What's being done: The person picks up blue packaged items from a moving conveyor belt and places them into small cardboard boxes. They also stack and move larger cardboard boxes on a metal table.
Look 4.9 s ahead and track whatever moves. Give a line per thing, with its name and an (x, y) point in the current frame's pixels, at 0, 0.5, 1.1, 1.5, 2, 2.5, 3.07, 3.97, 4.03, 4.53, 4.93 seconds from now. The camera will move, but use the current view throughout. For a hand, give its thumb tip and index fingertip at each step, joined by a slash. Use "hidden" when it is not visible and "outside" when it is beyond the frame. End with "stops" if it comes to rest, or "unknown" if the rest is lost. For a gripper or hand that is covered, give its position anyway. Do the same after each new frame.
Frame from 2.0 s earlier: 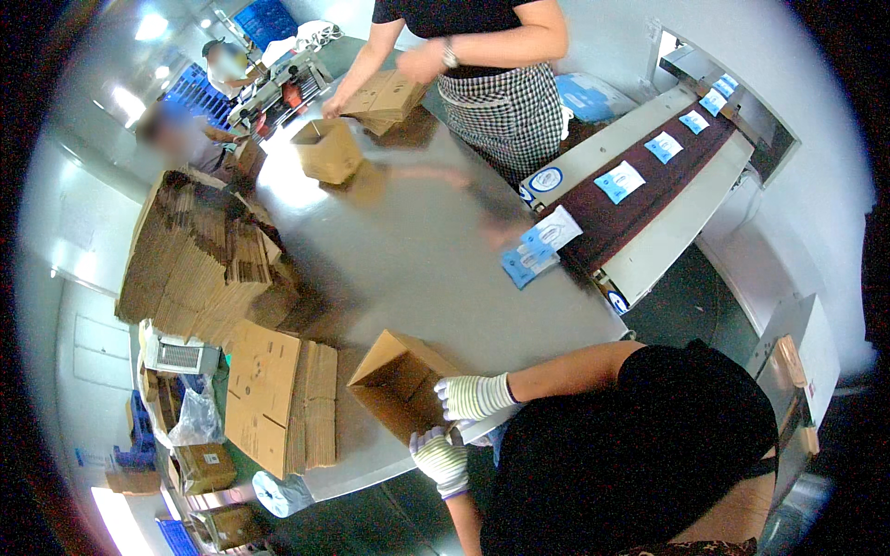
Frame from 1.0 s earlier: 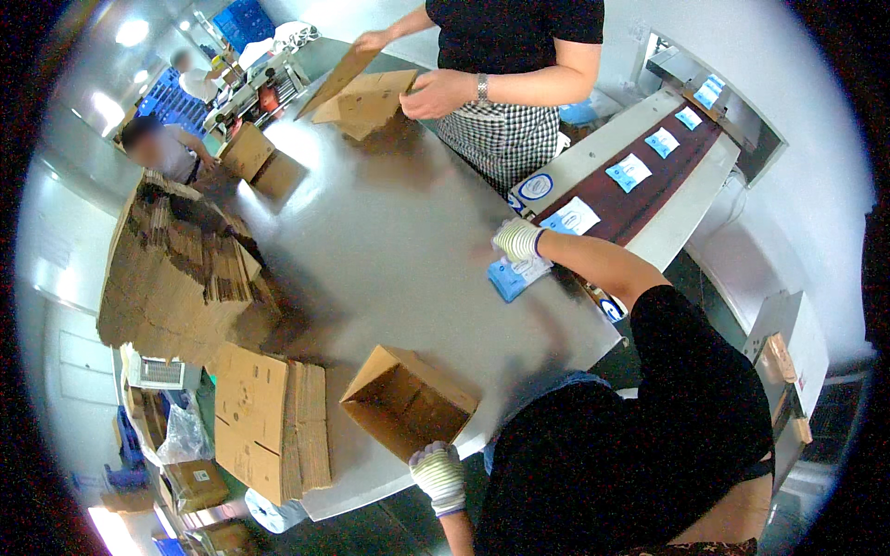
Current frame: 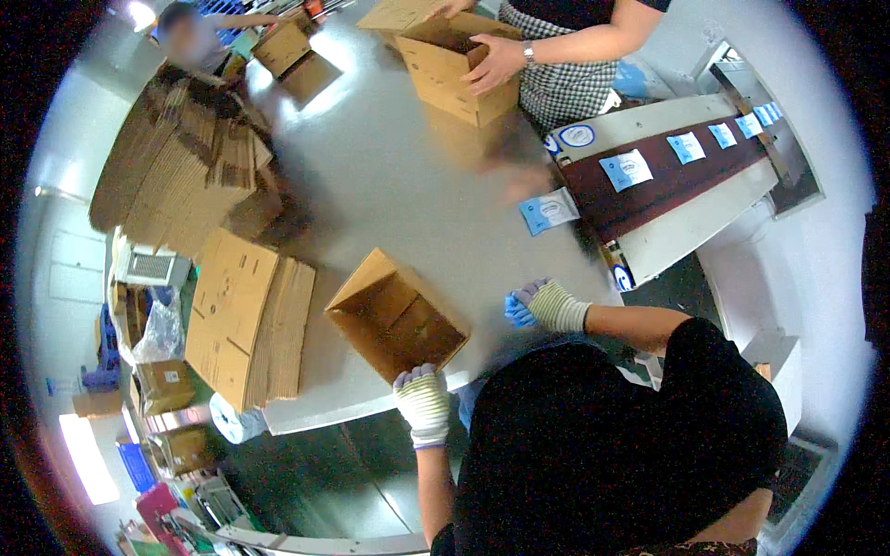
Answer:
small cardboard box: (398, 320) (398, 320) (395, 331) (408, 336) (413, 331) (412, 328) (408, 327) stops
bunch of blue and white packets: (521, 309) (410, 353) (426, 350) (438, 345) stops
bunch of blue and white packets: (548, 211) (548, 211) (548, 211) (548, 211) (539, 218) (544, 219) (508, 306) (412, 327) stops
left hand: (443, 373)/(433, 371) (466, 381)/(458, 380) (460, 385)/(455, 385) (456, 384)/(452, 382) (460, 384)/(453, 380) (464, 381)/(451, 375) (457, 379)/(451, 373) (463, 383)/(453, 379) (460, 380)/(453, 374) (450, 379)/(451, 375) (446, 375)/(447, 371)
right hand: (526, 313)/(518, 290) (425, 357)/(400, 330) (453, 380)/(431, 363) (497, 312)/(484, 289) (537, 213)/(536, 198) (550, 206)/(543, 200) (519, 334)/(507, 297) (457, 361)/(431, 333) (468, 346)/(445, 317) (530, 264)/(529, 247) (547, 214)/(542, 199)

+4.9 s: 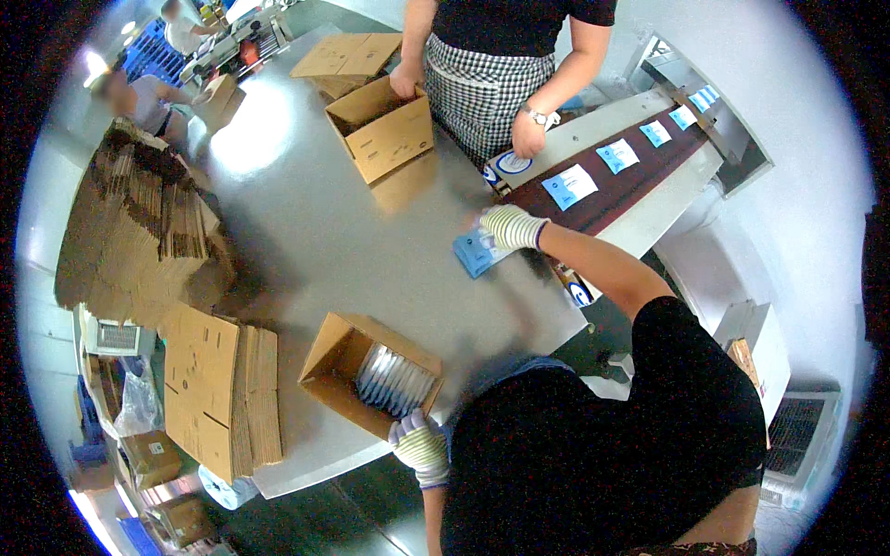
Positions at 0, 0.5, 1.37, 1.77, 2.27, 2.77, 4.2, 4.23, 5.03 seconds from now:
small cardboard box: (370, 375) (362, 357) (368, 391) (353, 407) (353, 402) (338, 374) (198, 107) stops
small cardboard box: hidden hidden (204, 391) (204, 391) (204, 391) (204, 391) (417, 387) (418, 388) (400, 380)
bunch of blue and white packets: (380, 375) (380, 375) (380, 375) (380, 375) (380, 375) (391, 354) hidden hidden hidden
bunch of blue and white packets: (481, 250) (489, 247) (483, 329) (425, 433) (351, 370) (368, 330) hidden hidden hidden
left hand: (420, 417)/(420, 414) (434, 412)/(423, 415) (433, 418)/(427, 414) (414, 403)/(414, 401) (437, 419)/(429, 413) (411, 420)/(394, 405) (330, 487)/(341, 469) (336, 484)/(351, 471) (380, 451)/(362, 447)
right hand: (493, 243)/(486, 230) (493, 224)/(484, 218) (498, 346)/(484, 318) (447, 439)/(429, 451) (371, 384)/(353, 366) (421, 394)/(416, 389) (442, 293)/(439, 271) (441, 296)/(439, 269) (411, 347)/(412, 283)

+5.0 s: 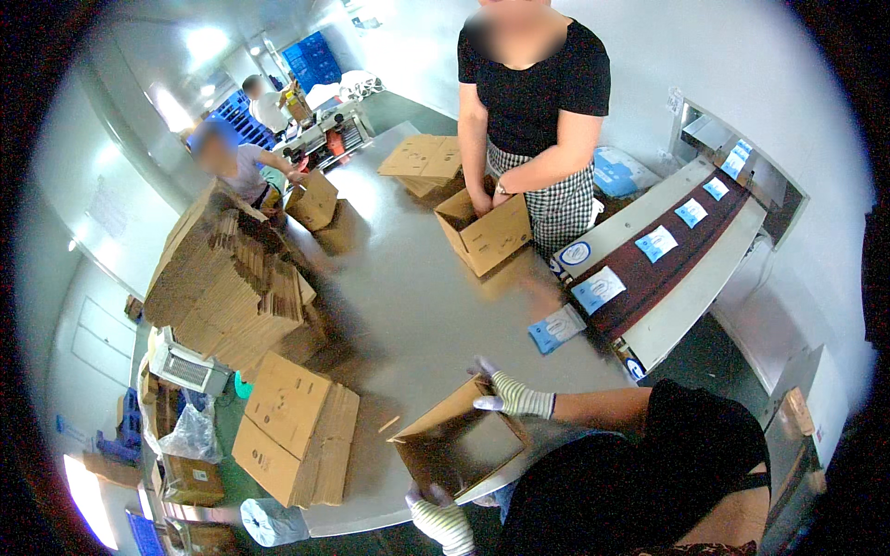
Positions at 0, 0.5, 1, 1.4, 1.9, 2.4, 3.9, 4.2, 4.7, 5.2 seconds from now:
small cardboard box: (459, 438) (459, 434) (474, 442) (426, 426) (471, 430) (451, 429) (444, 434) stops
left hand: (433, 487)/(418, 483) (468, 467)/(457, 474) (487, 450)/(478, 451) (397, 477)/(401, 463) (447, 491)/(433, 485) (488, 480)/(477, 478) stops
right hand: (470, 410)/(475, 359) (466, 423)/(471, 371) (486, 424)/(484, 399) (472, 425)/(473, 379) (490, 460)/(476, 444) (484, 473)/(484, 453) (485, 465)/(488, 461) stops

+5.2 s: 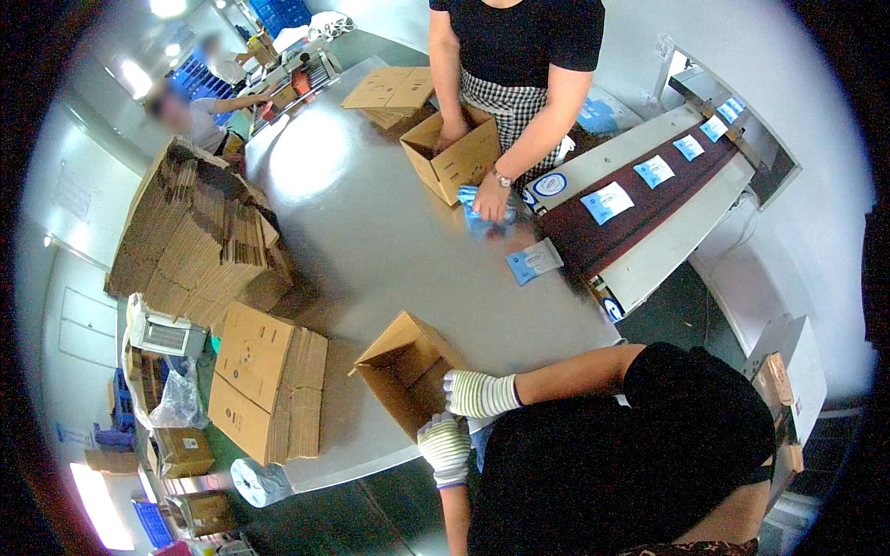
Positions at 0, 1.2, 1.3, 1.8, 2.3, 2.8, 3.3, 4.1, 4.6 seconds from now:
small cardboard box: (413, 374) (412, 371) (411, 373) (395, 371) (402, 373) (399, 370) (407, 369) (409, 379) (410, 378)
bunch of blue and white packets: (534, 261) (534, 261) (534, 261) (534, 261) (527, 264) (518, 322) (426, 370) (442, 401) (448, 395)
left hand: (464, 420)/(452, 422) (464, 419)/(451, 422) (463, 420)/(451, 423) (442, 423)/(430, 424) (440, 417)/(431, 420) (441, 412)/(430, 417) (462, 414)/(457, 416) (467, 422)/(458, 417) (461, 417)/(456, 418)
right hand: (457, 409)/(459, 405) (458, 411)/(462, 405) (457, 412)/(462, 407) (448, 419)/(434, 403) (515, 250)/(512, 238) (526, 326)/(523, 311) (447, 394)/(423, 360) (449, 413)/(434, 406) (506, 311)/(504, 298)

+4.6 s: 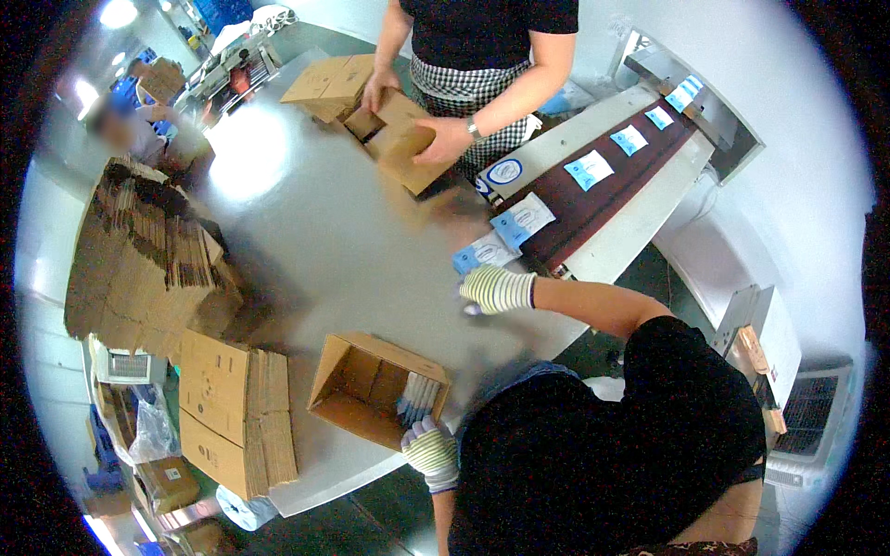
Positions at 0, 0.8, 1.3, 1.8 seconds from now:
bunch of blue and white packets: (484, 256) (490, 258) (489, 333) (374, 401)
right hand: (471, 310)/(467, 296) (481, 242)/(480, 237) (495, 337)/(489, 322) (396, 395)/(380, 378)

